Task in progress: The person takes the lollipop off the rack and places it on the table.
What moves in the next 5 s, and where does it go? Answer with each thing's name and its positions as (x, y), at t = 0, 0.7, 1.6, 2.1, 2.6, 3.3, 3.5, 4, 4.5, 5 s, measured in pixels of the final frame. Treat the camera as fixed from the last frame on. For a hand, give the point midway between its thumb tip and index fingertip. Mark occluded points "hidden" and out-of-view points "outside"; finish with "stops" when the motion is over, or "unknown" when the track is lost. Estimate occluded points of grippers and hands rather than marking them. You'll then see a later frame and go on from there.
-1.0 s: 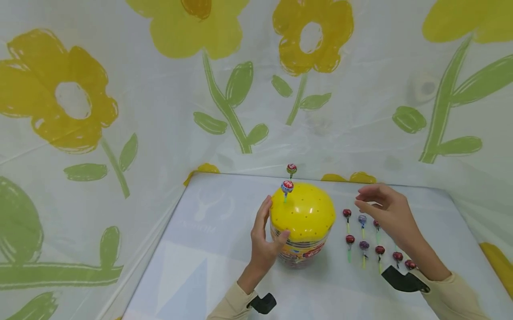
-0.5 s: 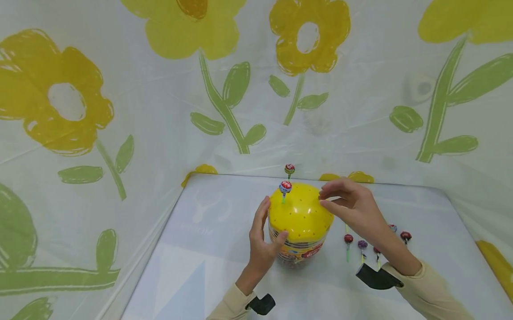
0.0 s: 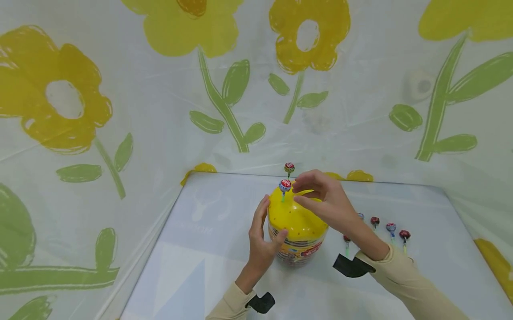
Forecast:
blue-wrapped lollipop: (285, 188) (284, 186) (334, 181) (363, 190) (383, 203) (411, 217) (416, 223) (425, 236) (422, 244) (422, 245)
right hand: (294, 190) (282, 185) (334, 183) (364, 193) (383, 206) (411, 220) (416, 223) (429, 239) (427, 249) (430, 235)

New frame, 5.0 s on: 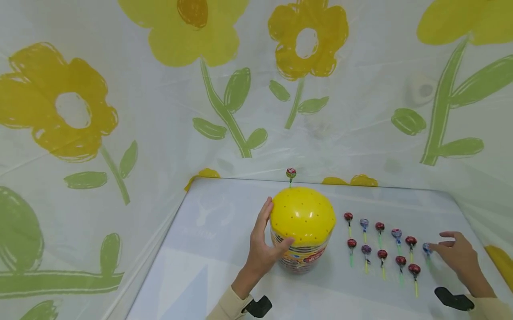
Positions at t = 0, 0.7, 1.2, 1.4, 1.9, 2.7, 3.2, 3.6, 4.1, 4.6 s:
green and red wrapped lollipop: (291, 175) (291, 175) (291, 175) (291, 175) (291, 175) (289, 175) (296, 164) (322, 170) (364, 199) (396, 219)
right hand: (437, 241) (390, 201) (356, 195) (345, 193) (320, 183) (285, 178) (293, 165) (319, 171) (363, 199) (392, 218)

